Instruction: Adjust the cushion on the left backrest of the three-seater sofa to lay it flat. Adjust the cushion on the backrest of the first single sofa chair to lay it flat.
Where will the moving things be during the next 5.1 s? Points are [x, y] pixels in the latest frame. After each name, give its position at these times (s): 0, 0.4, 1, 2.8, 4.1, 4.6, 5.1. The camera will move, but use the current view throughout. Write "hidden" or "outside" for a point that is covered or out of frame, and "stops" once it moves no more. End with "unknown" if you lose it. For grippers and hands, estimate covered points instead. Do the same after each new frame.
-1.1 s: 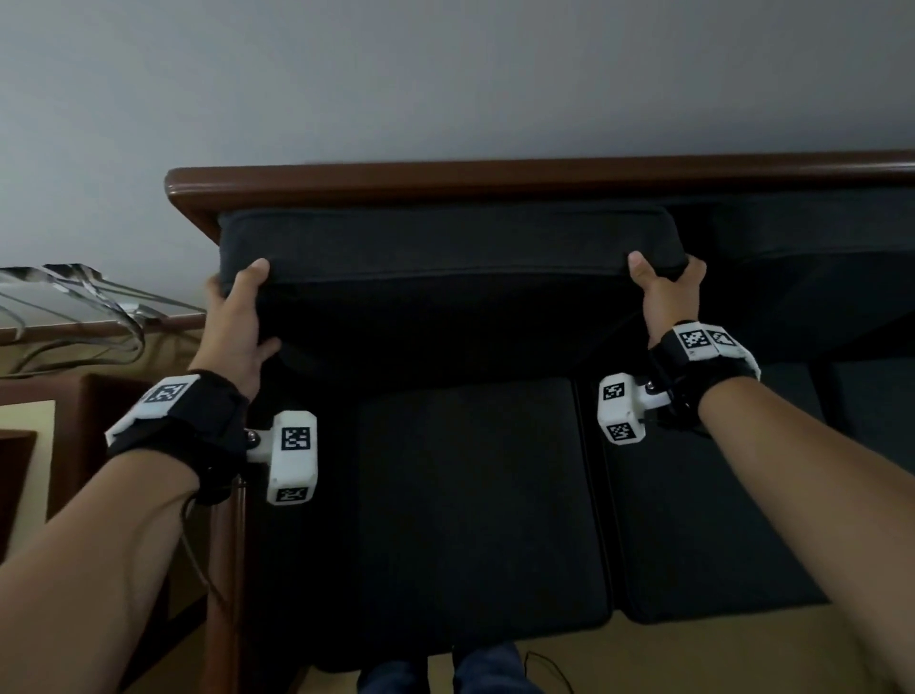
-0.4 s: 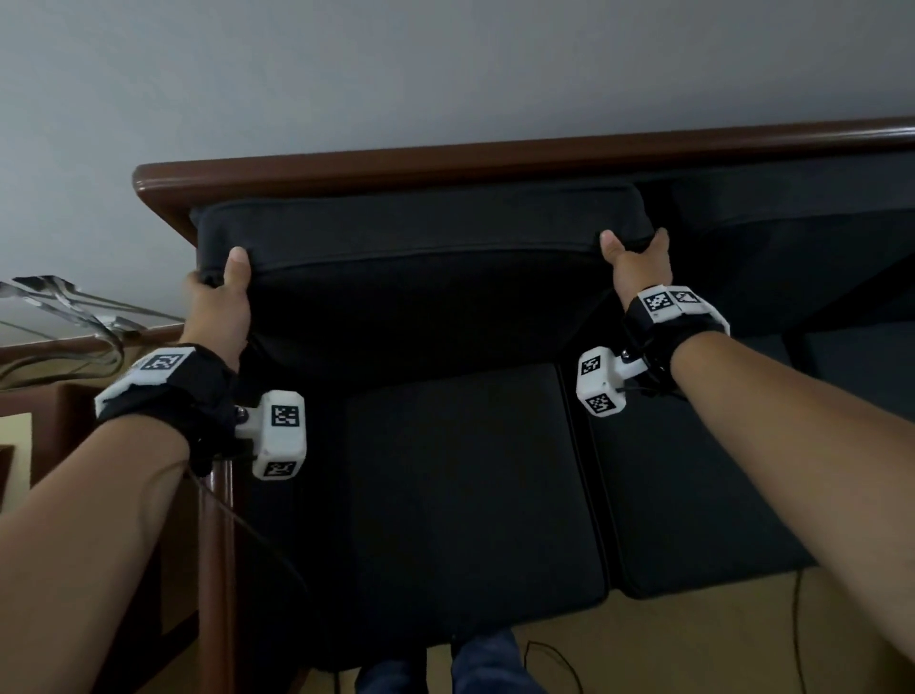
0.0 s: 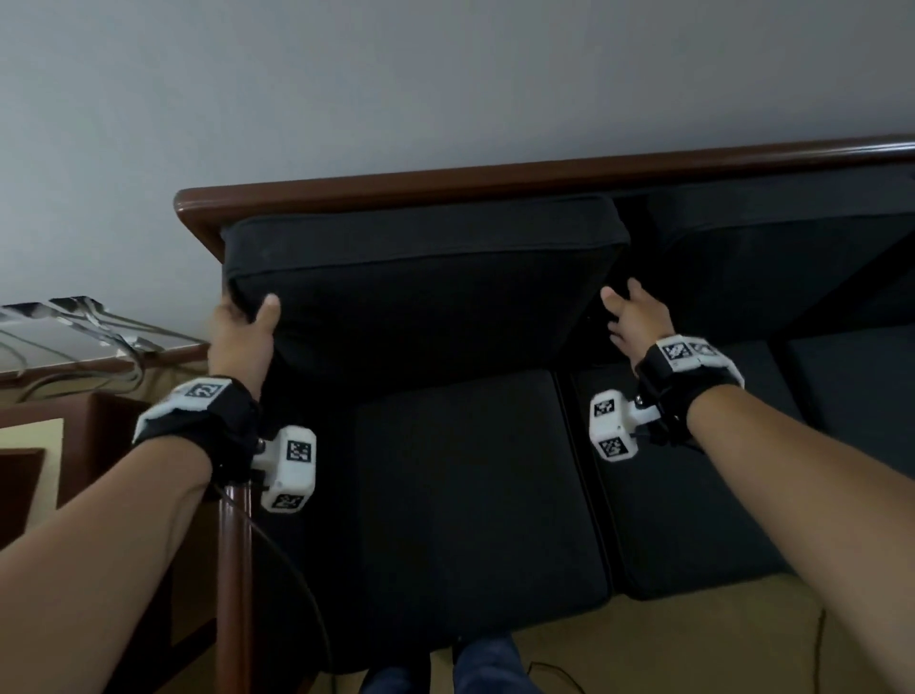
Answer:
dark gray back cushion: [425, 291] [402, 295] [402, 295] hidden hidden hidden hidden

